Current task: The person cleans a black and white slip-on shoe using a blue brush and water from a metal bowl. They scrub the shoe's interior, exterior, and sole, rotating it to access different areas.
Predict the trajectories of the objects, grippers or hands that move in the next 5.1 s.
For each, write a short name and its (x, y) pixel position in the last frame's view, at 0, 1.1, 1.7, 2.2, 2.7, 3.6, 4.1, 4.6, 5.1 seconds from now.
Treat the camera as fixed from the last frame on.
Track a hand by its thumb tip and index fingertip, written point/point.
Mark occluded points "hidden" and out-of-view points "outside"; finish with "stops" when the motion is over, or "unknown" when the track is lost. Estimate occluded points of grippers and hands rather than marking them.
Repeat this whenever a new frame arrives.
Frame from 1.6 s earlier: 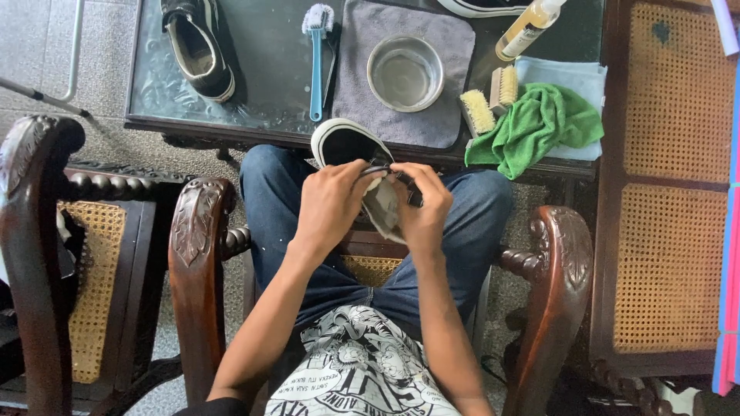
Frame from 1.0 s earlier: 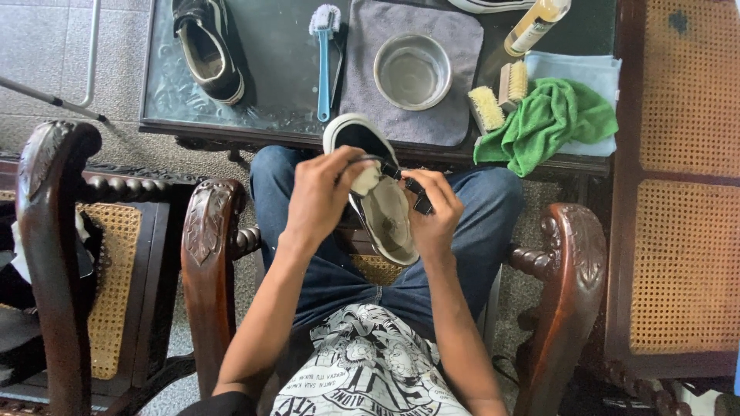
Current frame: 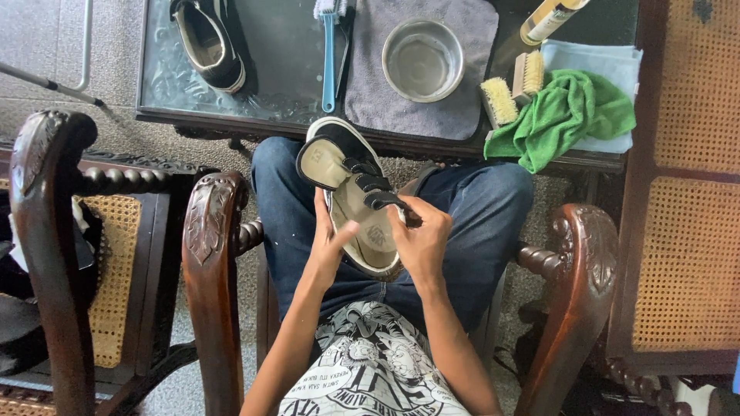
black and white strap sneaker: (353, 199) (294, 213) (293, 205) (288, 215) (291, 220) (327, 165) (329, 147) (342, 127) (339, 125)
blue long-handled brush: (328, 49) (328, 49) (328, 49) (328, 49) (328, 48) (447, 76) (435, 82) (436, 80) (441, 83)
small black brush: (346, 55) (335, 48) (361, 45) (373, 62) stops
left hand: (366, 221)/(320, 175) (284, 239)/(251, 199) (282, 227)/(250, 191) (278, 238)/(246, 201) (279, 239)/(249, 209) (322, 192)/(285, 150) (323, 170)/(286, 129) (338, 156)/(300, 111) (334, 155)/(293, 110)
right hand: (391, 206)/(394, 201) (338, 68)/(342, 70) (357, 90)/(359, 53) (348, 101)/(359, 78) (325, 70)/(334, 65) (446, 112)/(459, 81) (448, 105)/(446, 87) (448, 103)/(444, 86) (457, 98)/(449, 85)

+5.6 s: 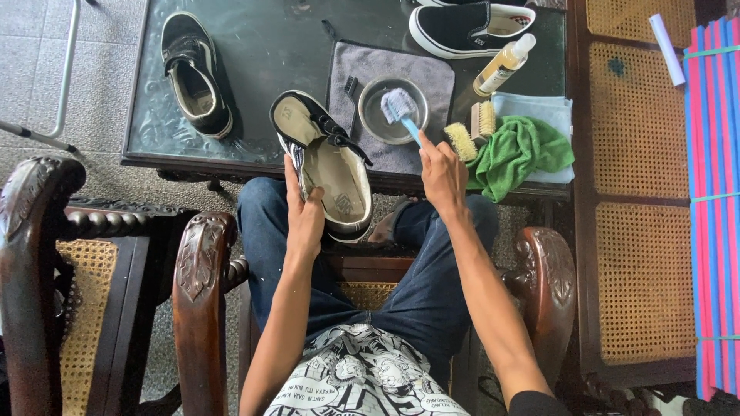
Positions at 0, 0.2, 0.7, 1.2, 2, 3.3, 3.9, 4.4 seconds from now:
black and white strap sneaker: (326, 166) (328, 165) (328, 163) (325, 165) (321, 169) (350, 130) (352, 129) (359, 124)
blue long-handled brush: (412, 127) (412, 122) (413, 123) (413, 126) (417, 128) (453, 125) (449, 119) (458, 120)
left hand: (321, 190)/(282, 153) (319, 186)/(282, 152) (317, 177)/(284, 151) (315, 178)/(281, 152) (315, 183)/(279, 157) (333, 132)/(304, 112) (338, 124)/(309, 117) (342, 115)/(317, 107)
right hand: (427, 150)/(421, 134) (426, 149)/(422, 130) (427, 148)/(422, 130) (427, 148)/(422, 133) (433, 149)/(425, 134) (471, 149)/(459, 133) (462, 140)/(456, 127) (475, 140)/(465, 127)

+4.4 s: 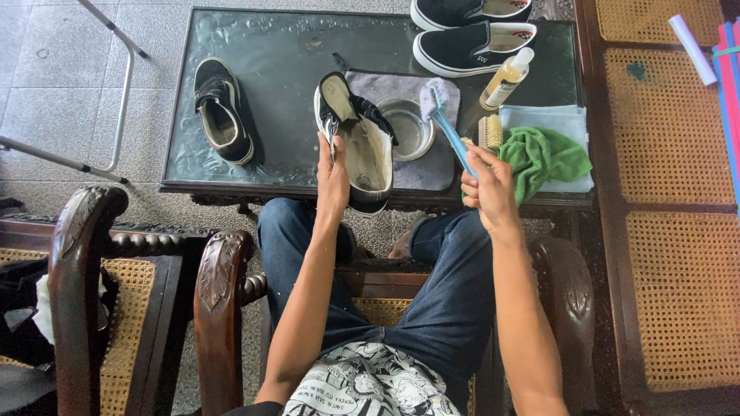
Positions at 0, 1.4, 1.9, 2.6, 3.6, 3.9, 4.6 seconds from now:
black and white strap sneaker: (356, 143) (336, 147) (356, 142) (380, 149) (356, 185) (348, 175) (372, 187)
blue long-handled brush: (450, 134) (442, 144) (437, 159) (403, 190) (385, 200) (377, 210) (400, 209)
left hand: (337, 135)/(319, 131) (307, 144)/(301, 137) (337, 137)/(318, 129) (361, 160)/(337, 135) (358, 211)/(342, 175) (327, 194)/(328, 164) (349, 210)/(356, 170)
right hand: (468, 152)/(460, 140) (455, 157)/(441, 165) (461, 188)/(455, 181) (416, 226)/(412, 201) (397, 221)/(382, 191) (388, 239)/(374, 207) (413, 242)/(404, 205)

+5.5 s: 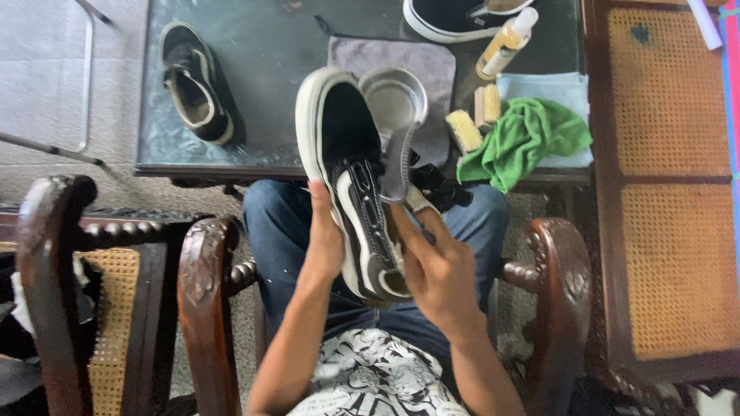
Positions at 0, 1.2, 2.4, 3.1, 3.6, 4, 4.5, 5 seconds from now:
black and white strap sneaker: (358, 187) (371, 179) (368, 182) (381, 187) (372, 177) (382, 156) (366, 168) (366, 153)
left hand: (321, 174)/(334, 144) (336, 168)/(351, 145) (352, 153)/(347, 138) (383, 188)/(343, 152) (367, 170)/(360, 147) (393, 134)/(375, 124) (349, 113)/(337, 110) (355, 90)/(344, 99)
right hand: (406, 236)/(390, 200) (409, 247)/(397, 212) (408, 247)/(395, 245) (423, 237)/(410, 241) (415, 225)/(402, 212) (417, 202)/(405, 176) (409, 229)/(393, 204) (401, 209)/(388, 175)

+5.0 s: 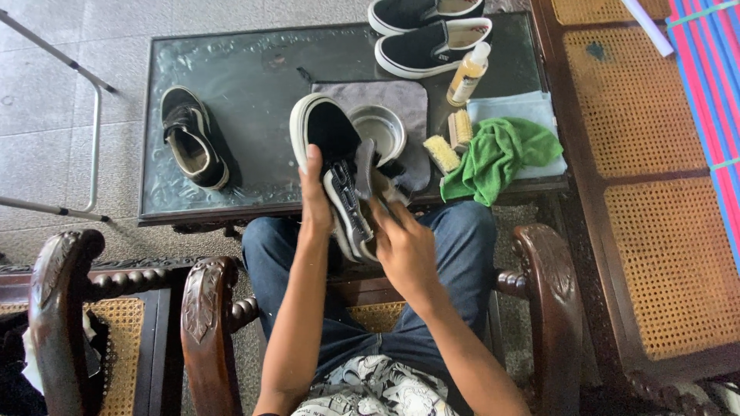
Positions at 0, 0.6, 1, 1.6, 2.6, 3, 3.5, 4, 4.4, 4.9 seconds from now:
black and white strap sneaker: (342, 177) (348, 183) (353, 191) (372, 203) (365, 211) (357, 200) (361, 202) (382, 191) (371, 190) (367, 185)
blue long-handled brush: (377, 196) (370, 215) hidden hidden (396, 229) (388, 245) (392, 232) (404, 215) (400, 234) (401, 244)
left hand: (322, 123)/(321, 132) (308, 142)/(349, 169) (333, 157)/(328, 162) (335, 172)/(339, 163) (346, 186)/(347, 174) (334, 184)/(340, 176) (355, 183)/(338, 164) (361, 204)/(358, 171) (351, 204)/(351, 172) (350, 205)/(343, 168)
right hand: (381, 224)/(364, 194) (383, 234)/(367, 210) (386, 236)/(370, 217) (414, 239)/(406, 223) (404, 239)/(382, 224) (416, 262)/(393, 246) (406, 247)/(386, 225) (406, 222)/(394, 218) (418, 246)/(395, 227) (420, 228)/(403, 218)

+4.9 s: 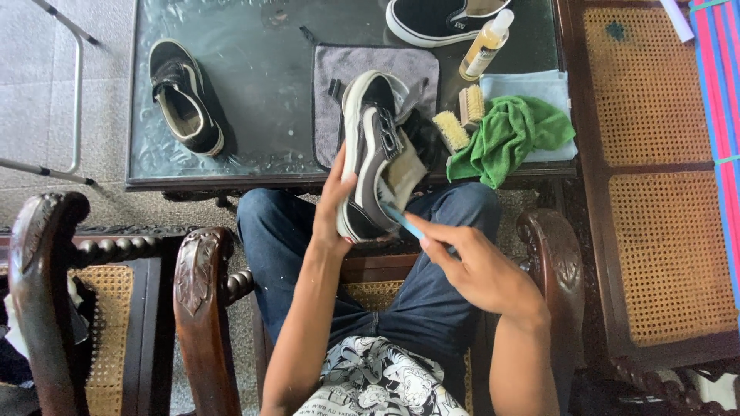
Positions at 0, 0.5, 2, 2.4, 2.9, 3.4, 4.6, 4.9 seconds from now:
black and white strap sneaker: (375, 159) (369, 161) (364, 159) (352, 181) (331, 167) (331, 168) (346, 192) (339, 184)
blue long-handled brush: (407, 224) (407, 223) (403, 227) (375, 246) (377, 260) (381, 258) (399, 222) (382, 233)
left hand: (356, 180)/(349, 140) (353, 187)/(340, 146) (355, 209)/(327, 149) (313, 173)/(335, 153) (292, 175)/(333, 178) (298, 160)/(315, 142) (319, 172)/(356, 167) (301, 170)/(343, 156)
right hand: (428, 208)/(410, 197) (433, 238)/(404, 215) (417, 237)/(396, 206) (395, 273)/(377, 240) (400, 285)/(379, 251) (409, 287)/(386, 251) (417, 265)/(391, 219) (407, 281)/(385, 236)

